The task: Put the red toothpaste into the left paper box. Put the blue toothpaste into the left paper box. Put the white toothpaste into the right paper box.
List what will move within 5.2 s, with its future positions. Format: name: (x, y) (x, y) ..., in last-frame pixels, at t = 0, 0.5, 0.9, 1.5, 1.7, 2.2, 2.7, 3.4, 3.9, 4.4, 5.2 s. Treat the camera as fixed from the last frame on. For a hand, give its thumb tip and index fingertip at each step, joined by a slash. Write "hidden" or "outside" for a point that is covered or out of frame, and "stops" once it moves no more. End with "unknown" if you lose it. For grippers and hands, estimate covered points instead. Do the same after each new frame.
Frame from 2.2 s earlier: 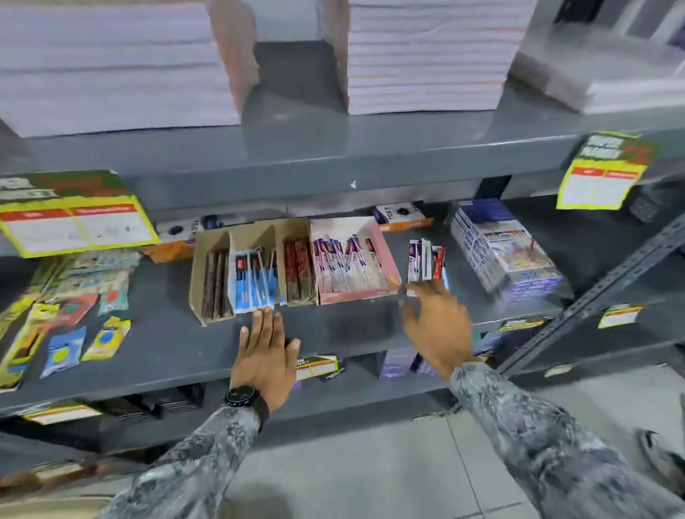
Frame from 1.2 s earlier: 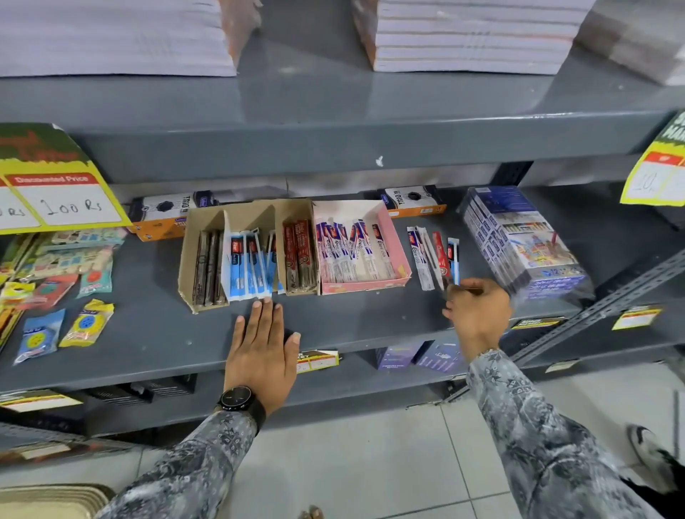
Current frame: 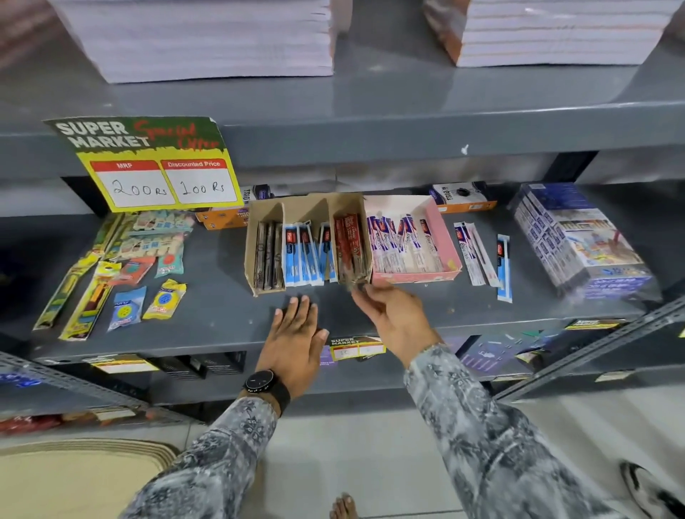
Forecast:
blue toothpaste pack: (503, 268) (503, 268) (516, 268) (519, 300) (480, 269) (357, 321) (322, 273) (314, 257) stops
white toothpaste pack: (483, 255) (483, 255) (483, 255) (483, 255) (483, 255) (483, 255) (483, 255) (483, 255) (482, 252) (419, 334) (387, 319)
left hand: (323, 330)/(313, 301) (321, 332)/(311, 300) (323, 333)/(312, 300) (322, 330)/(312, 300) (323, 308)/(318, 300) (318, 313)/(320, 309) (286, 337)/(279, 311) (359, 326)/(345, 296) (358, 330)/(346, 295) (342, 293)/(359, 307) (329, 300)/(347, 315)
right hand: (365, 294)/(366, 285) (507, 291)/(510, 295) (510, 290)/(522, 302) (512, 332)/(514, 331) (499, 312)/(500, 306) (398, 330)/(397, 330) (324, 301)/(330, 298) (506, 288)/(499, 284) (507, 279)/(503, 276) (467, 312)/(463, 307) (436, 318)/(434, 315)

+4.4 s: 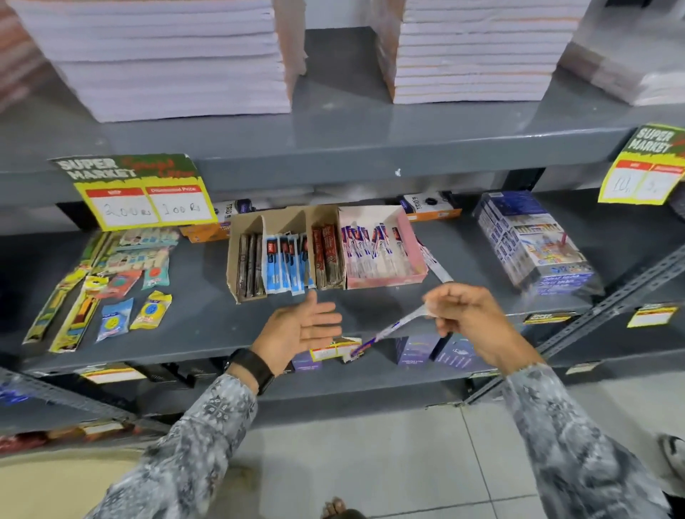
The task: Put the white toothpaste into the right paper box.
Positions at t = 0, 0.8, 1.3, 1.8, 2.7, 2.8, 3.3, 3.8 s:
white toothpaste pack: (387, 331) (358, 318) (360, 331) (383, 251) (367, 250) stops
white toothpaste pack: (433, 263) (433, 263) (433, 263) (433, 263) (433, 268) (445, 260) (322, 324) (339, 308)
left hand: (316, 295)/(333, 309) (304, 302)/(322, 316) (325, 315)/(326, 314) (315, 339)/(296, 307) (314, 342)/(297, 307) (314, 337)/(296, 305) (296, 301)/(309, 307) (297, 312)/(297, 295)
right hand: (428, 308)/(424, 304) (401, 315)/(399, 312) (398, 344)/(396, 341) (391, 266)/(392, 267) (448, 294)/(454, 294) (457, 286)/(461, 288) (377, 320)/(373, 323) (374, 317)/(367, 313)

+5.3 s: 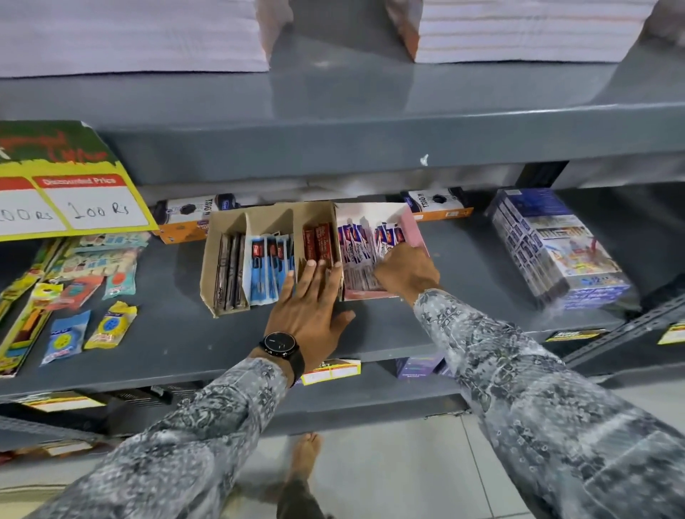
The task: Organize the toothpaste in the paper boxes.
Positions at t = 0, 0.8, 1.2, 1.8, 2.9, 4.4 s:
left hand: (349, 308)/(335, 261) (354, 304)/(343, 257) (354, 303)/(342, 258) (296, 301)/(288, 255) (247, 282)/(230, 248) (236, 286)/(224, 257)
right hand: (380, 270)/(385, 272) (366, 271)/(371, 241) (361, 274)/(357, 240) (322, 297)/(316, 257) (305, 270)/(288, 247) (259, 299)/(262, 259)

